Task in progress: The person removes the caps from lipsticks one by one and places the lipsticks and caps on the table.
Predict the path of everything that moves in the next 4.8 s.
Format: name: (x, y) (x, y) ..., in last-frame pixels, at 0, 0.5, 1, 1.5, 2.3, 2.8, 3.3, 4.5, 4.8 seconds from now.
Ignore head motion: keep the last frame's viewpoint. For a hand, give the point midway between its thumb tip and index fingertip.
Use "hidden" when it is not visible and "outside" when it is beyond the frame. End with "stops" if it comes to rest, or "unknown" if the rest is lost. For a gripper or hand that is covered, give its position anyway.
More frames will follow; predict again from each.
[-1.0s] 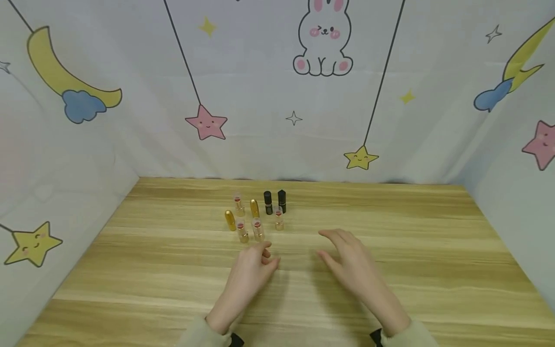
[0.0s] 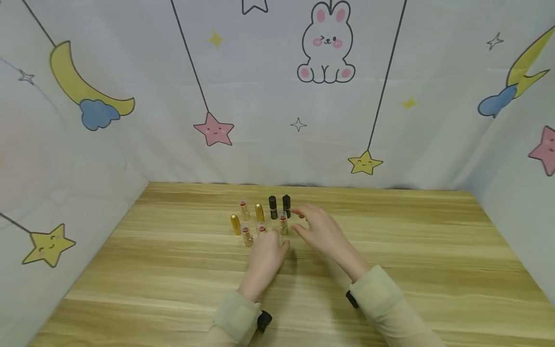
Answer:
rose-gold lipstick: (284, 227) (284, 227) (284, 221) (286, 224) (294, 230) (297, 232) (303, 235) (321, 234) (323, 234)
clear lipstick cap: (284, 218) (284, 218) (282, 215) (285, 218) (295, 223) (298, 224) (308, 229) (330, 229) (336, 229)
left hand: (280, 242) (279, 235) (279, 229) (281, 230) (289, 236) (292, 240) (300, 238) (312, 237) (314, 239)
right hand: (286, 217) (279, 215) (276, 215) (278, 217) (287, 225) (289, 223) (301, 225) (325, 225) (331, 224)

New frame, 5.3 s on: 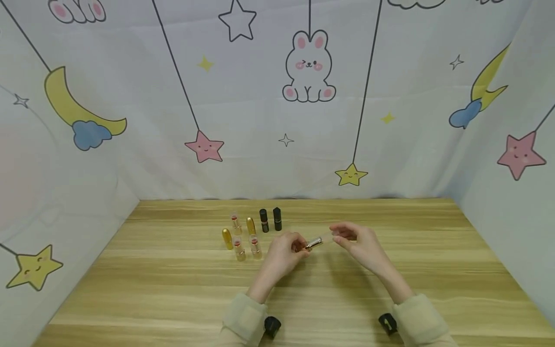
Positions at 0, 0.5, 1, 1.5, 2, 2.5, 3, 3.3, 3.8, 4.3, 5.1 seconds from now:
rose-gold lipstick: (312, 244) (314, 239) (318, 233) (324, 231) (327, 232) (327, 232) (328, 233) (328, 233) (327, 233) (327, 233) (326, 240)
clear lipstick cap: (329, 236) (334, 234) (343, 231) (347, 231) (347, 231) (343, 231) (341, 234) stops
left hand: (303, 248) (307, 245) (312, 240) (321, 235) (323, 237) (323, 239) (323, 239) (323, 239) (324, 240) (322, 237) (313, 241)
right hand: (326, 232) (333, 229) (340, 227) (342, 225) (341, 227) (336, 228) (336, 232) (334, 232) (333, 231) (333, 231) (332, 223)

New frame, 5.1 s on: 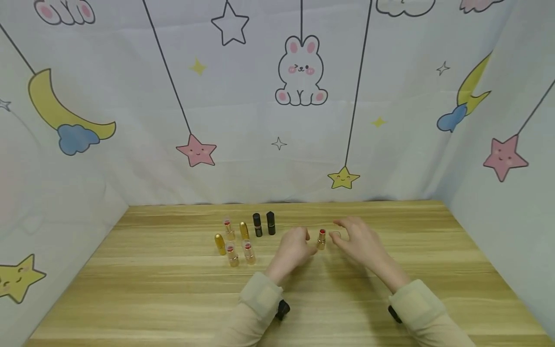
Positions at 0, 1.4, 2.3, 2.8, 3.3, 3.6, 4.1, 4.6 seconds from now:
black lipstick: (271, 228) (271, 228) (271, 228) (278, 231) (277, 231) (278, 232) (282, 232) (284, 230)
black lipstick cap: (271, 218) (271, 218) (271, 218) (274, 219) (275, 222) (276, 222) (281, 222) (290, 220)
left hand: (307, 244) (274, 238) (271, 235) (274, 233) (274, 230) (274, 229) (278, 232) (282, 232)
right hand: (326, 226) (286, 215) (265, 214) (270, 219) (270, 221) (271, 222) (275, 222) (281, 221)

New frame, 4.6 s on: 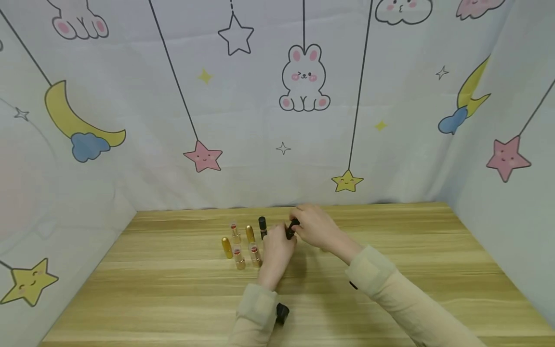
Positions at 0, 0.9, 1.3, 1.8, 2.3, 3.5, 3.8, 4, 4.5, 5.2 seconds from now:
black lipstick: (290, 232) (295, 233) (300, 235) (306, 236) (311, 239) (316, 242) (318, 243) (320, 244) (325, 248) (329, 250)
black lipstick cap: (295, 223) (310, 224) (315, 226) (322, 227) (331, 228) (343, 237) (347, 239) (348, 241) (349, 246) (348, 253)
left hand: (287, 235) (297, 232) (302, 234) (307, 236) (310, 239) (312, 244) (315, 247) (317, 248) (321, 251) (325, 256)
right hand: (286, 223) (304, 221) (311, 223) (316, 225) (323, 225) (337, 233) (339, 235) (340, 238) (339, 243) (338, 250)

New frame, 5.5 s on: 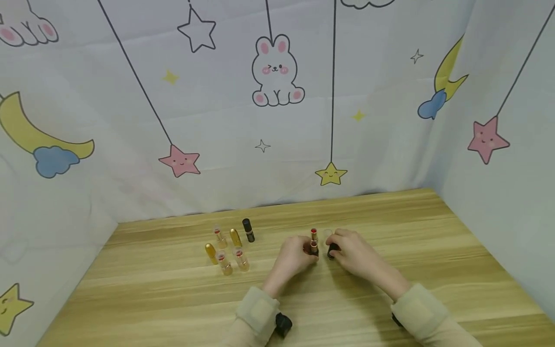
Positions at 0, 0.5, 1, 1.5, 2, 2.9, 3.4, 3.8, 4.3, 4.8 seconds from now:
left hand: (311, 254) (311, 255) (311, 255) (307, 254) (298, 255) (270, 265) (256, 270) (246, 273) (239, 273) (234, 273)
right hand: (322, 247) (321, 250) (321, 250) (322, 247) (320, 241) (307, 237) (291, 240) (276, 243) (253, 245) (235, 248)

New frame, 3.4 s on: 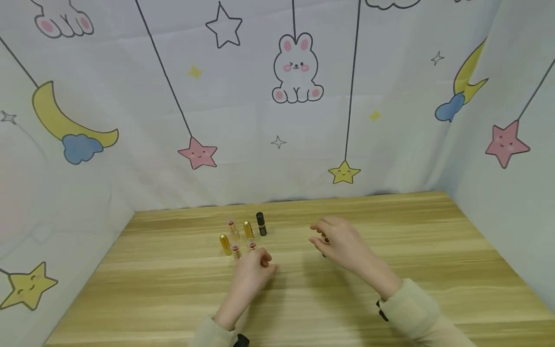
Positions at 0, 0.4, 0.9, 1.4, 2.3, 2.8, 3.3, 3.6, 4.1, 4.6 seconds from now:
rose-gold lipstick: (252, 248) (252, 248) (252, 248) (254, 253) (253, 257) (254, 258) (253, 259) (255, 260) (259, 260) (267, 259)
clear lipstick cap: (252, 244) (252, 244) (252, 244) (252, 244) (253, 247) (254, 249) (254, 250) (256, 250) (263, 250) (272, 249)
left hand: (269, 263) (259, 265) (252, 265) (248, 264) (252, 265) (254, 266) (251, 267) (253, 267) (256, 266) (263, 260)
right hand: (305, 234) (290, 237) (267, 238) (249, 240) (246, 243) (246, 248) (246, 250) (248, 249) (253, 248) (265, 244)

